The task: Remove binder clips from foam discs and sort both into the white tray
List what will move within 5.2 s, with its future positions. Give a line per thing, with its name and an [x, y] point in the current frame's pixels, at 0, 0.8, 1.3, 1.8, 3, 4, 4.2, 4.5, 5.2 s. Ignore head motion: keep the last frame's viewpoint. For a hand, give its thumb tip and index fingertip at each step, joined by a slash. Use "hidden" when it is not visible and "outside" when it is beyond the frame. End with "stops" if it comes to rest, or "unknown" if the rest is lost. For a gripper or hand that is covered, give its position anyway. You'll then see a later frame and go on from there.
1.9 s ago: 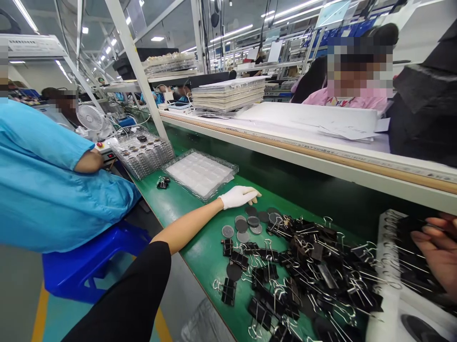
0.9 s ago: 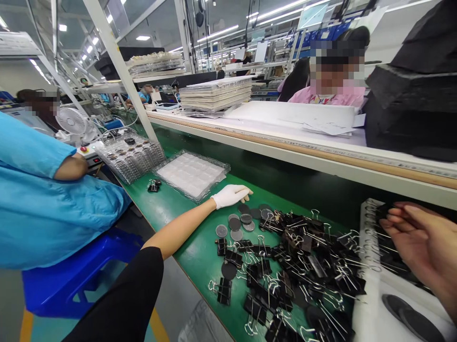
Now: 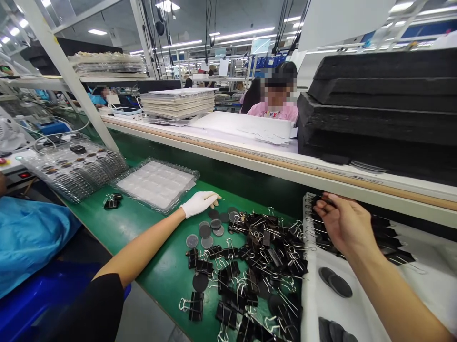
right hand: [325, 196]/[330, 197] [330, 194]/[331, 196] [332, 195]/[337, 193] [332, 194]/[338, 192] [332, 194]/[339, 194] [330, 195]/[337, 195] [331, 194]/[337, 194] [331, 195]/[335, 194] [328, 190]/[331, 194]

